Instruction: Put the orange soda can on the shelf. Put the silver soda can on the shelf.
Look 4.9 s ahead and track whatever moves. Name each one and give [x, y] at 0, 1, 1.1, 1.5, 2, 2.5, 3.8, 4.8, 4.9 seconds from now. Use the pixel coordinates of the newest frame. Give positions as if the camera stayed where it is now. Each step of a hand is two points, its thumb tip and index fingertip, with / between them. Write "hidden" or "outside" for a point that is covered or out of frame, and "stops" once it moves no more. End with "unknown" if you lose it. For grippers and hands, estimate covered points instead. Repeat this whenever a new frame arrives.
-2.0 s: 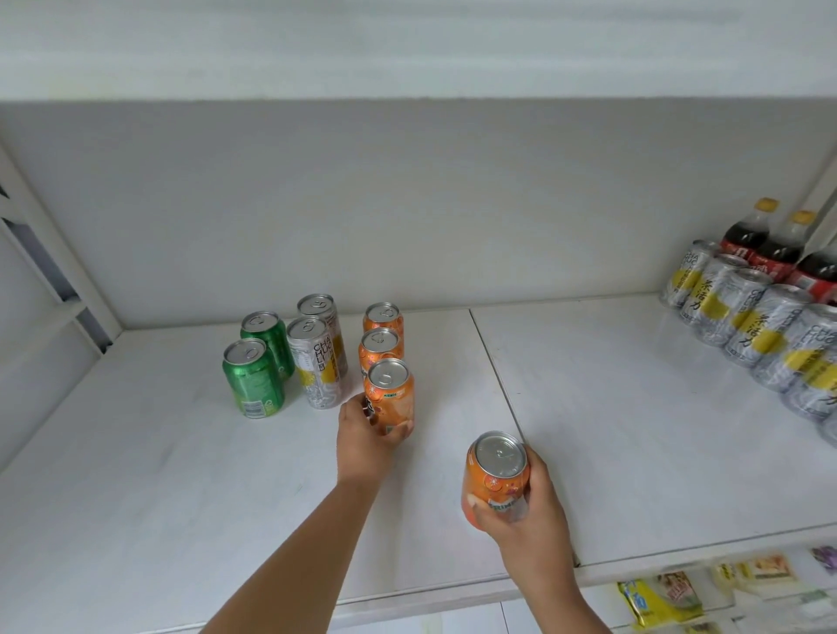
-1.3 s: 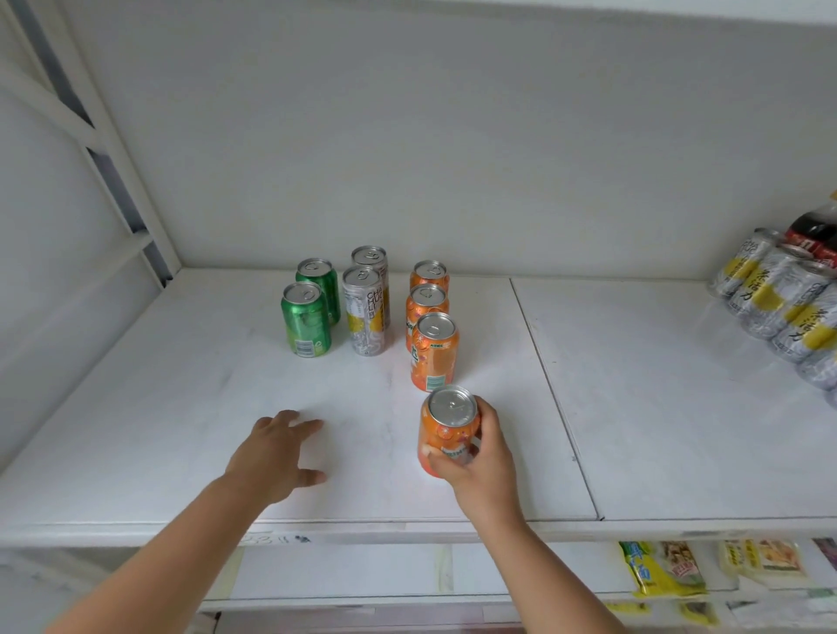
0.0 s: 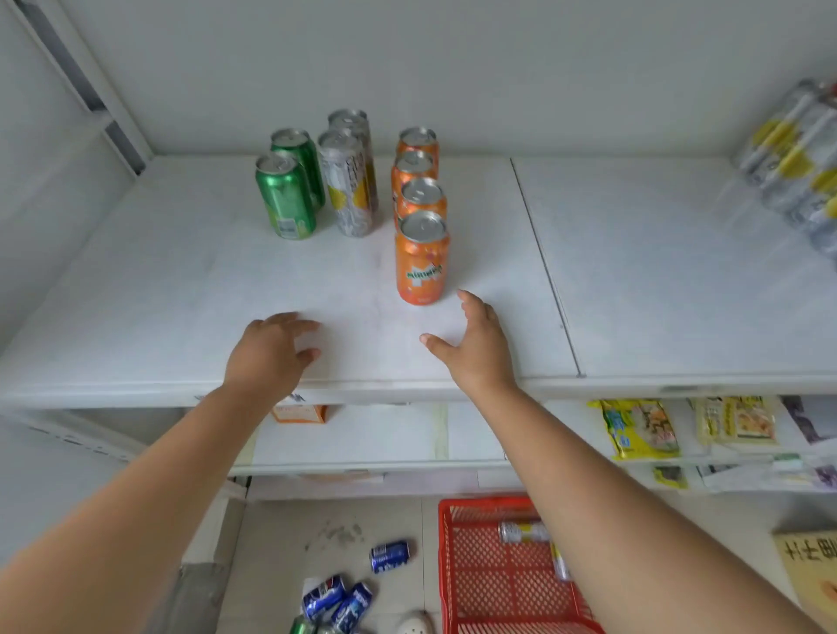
silver and yellow soda can: [523, 532] [523, 532] [523, 532] [528, 532] [506, 543] [491, 530] [493, 545] [606, 575] [602, 528]
silver and yellow soda can: [561, 562] [561, 562] [561, 562] [561, 549] [555, 572] [552, 570] [550, 561] outside outside
left hand: [318, 347]/[318, 318] [523, 564]/[527, 543] [521, 553]/[524, 532] [514, 539]/[512, 519] [496, 560]/[493, 532] [492, 530]/[469, 523] [503, 554]/[485, 533] [625, 580]/[592, 508] [624, 538]/[588, 465]
right hand: [426, 337]/[461, 296] [560, 572]/[567, 557] [554, 565]/[564, 551] [552, 555]/[566, 550] [538, 567]/[553, 564] [539, 565]/[555, 559] [532, 563]/[544, 546] [667, 612]/[705, 549] [667, 580]/[709, 514]

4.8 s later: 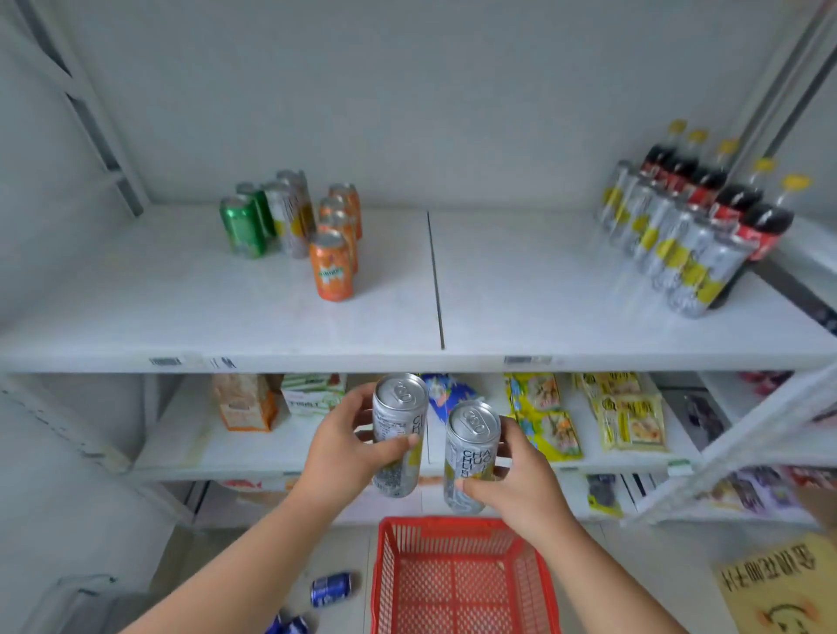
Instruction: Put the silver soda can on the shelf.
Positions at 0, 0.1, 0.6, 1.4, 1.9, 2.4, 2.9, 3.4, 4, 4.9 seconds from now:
silver and yellow soda can: [399, 434] [385, 389] [346, 267] [326, 268] [243, 252] [267, 224] [272, 218] [264, 211] stops
silver and yellow soda can: [471, 455] [459, 415] [417, 292] [391, 278] [375, 271] [368, 264] [369, 264] [369, 267] [257, 274] [261, 241]
left hand: [412, 438]/[394, 392] [403, 400]/[382, 355] [369, 292]/[348, 256] [352, 304]/[331, 265] [270, 284]/[246, 254] [294, 247]/[270, 222] [298, 241]/[274, 218] [279, 291]/[266, 270] [203, 324]/[195, 299] [203, 327]/[196, 300]
right hand: [459, 482]/[474, 427] [448, 447]/[465, 392] [408, 329]/[428, 286] [384, 307]/[411, 278] [375, 305]/[397, 270] [372, 306]/[389, 269] [372, 307]/[390, 270] [373, 304]/[394, 273] [266, 321]/[280, 279] [268, 270]/[296, 239]

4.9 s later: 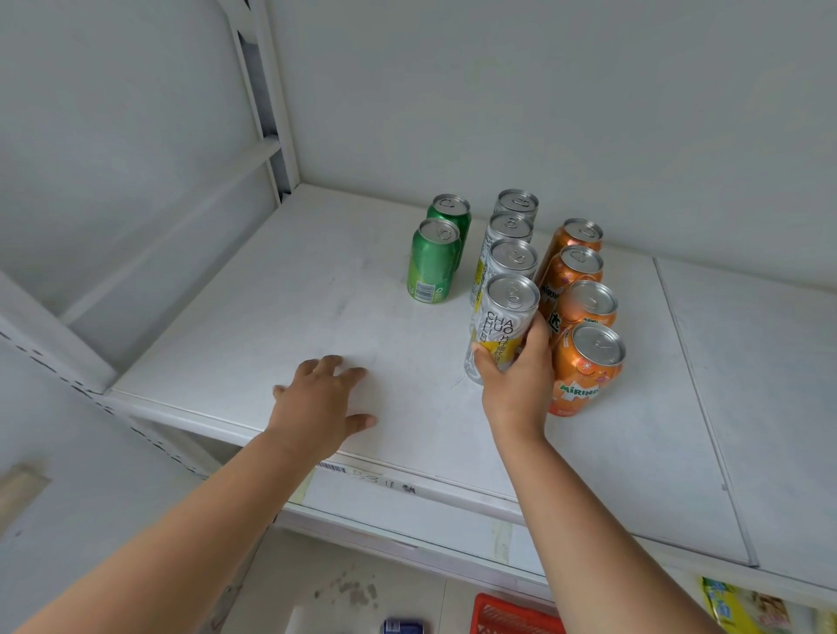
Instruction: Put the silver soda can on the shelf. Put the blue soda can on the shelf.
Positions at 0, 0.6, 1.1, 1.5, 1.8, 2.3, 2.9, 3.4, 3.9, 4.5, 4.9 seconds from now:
left hand: [373, 411]/[362, 360] [373, 413]/[360, 362] [355, 449]/[363, 423] outside outside outside outside outside outside outside outside
right hand: [475, 348]/[524, 309] [470, 357]/[520, 321] [472, 500]/[481, 461] outside outside outside outside outside outside outside outside

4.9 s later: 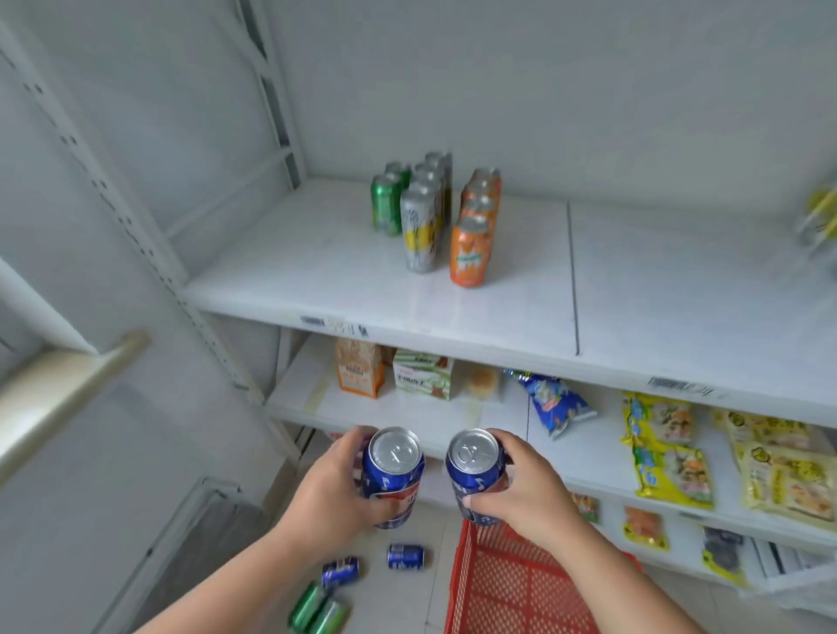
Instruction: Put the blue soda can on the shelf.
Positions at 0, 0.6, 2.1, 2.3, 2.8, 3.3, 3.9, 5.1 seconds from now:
blue Pepsi can: [391, 476] [497, 265] [530, 194] stops
blue Pepsi can: [477, 476] [569, 295] [610, 250] [609, 249] [609, 258] [608, 260] [561, 255] [516, 210]
left hand: [416, 501]/[396, 436] [518, 302]/[497, 258] [540, 215]/[515, 199] [537, 217]/[510, 200] [536, 219]/[507, 207] [541, 293]/[534, 276] [439, 314]/[443, 295] [423, 352]/[425, 323]
right hand: [467, 499]/[476, 431] [548, 323]/[586, 287] [580, 287]/[624, 280] [579, 296]/[624, 273] [580, 302]/[623, 280] [585, 295]/[621, 281] [549, 291]/[578, 264] [505, 230]/[537, 212]

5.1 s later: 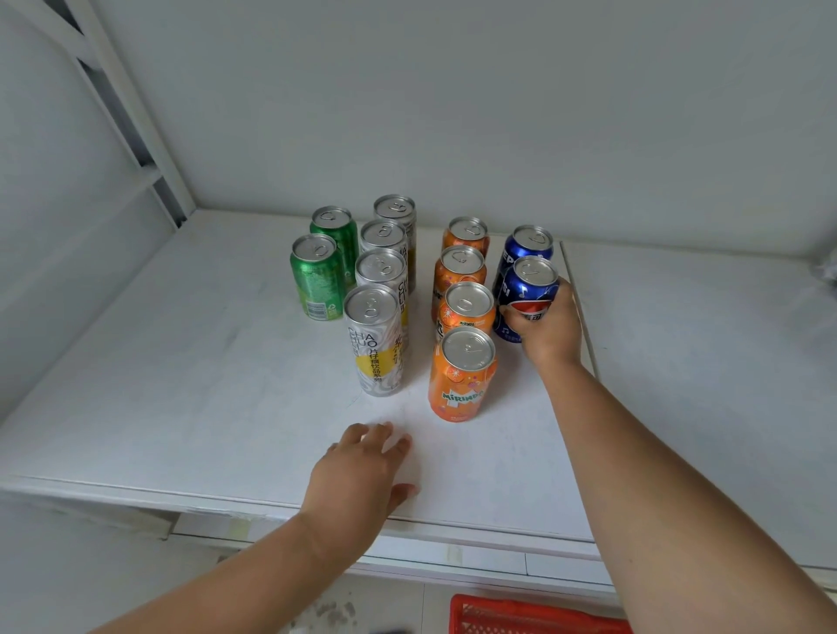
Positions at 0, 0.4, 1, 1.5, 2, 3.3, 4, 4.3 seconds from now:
blue Pepsi can: [526, 298] [526, 300] [531, 315] stops
left hand: [402, 541]/[399, 478] [411, 472]/[408, 420] [411, 607]/[417, 568] outside outside outside outside outside
right hand: [500, 309]/[542, 278] [506, 323]/[551, 307] [569, 585]/[571, 540] outside outside outside outside outside

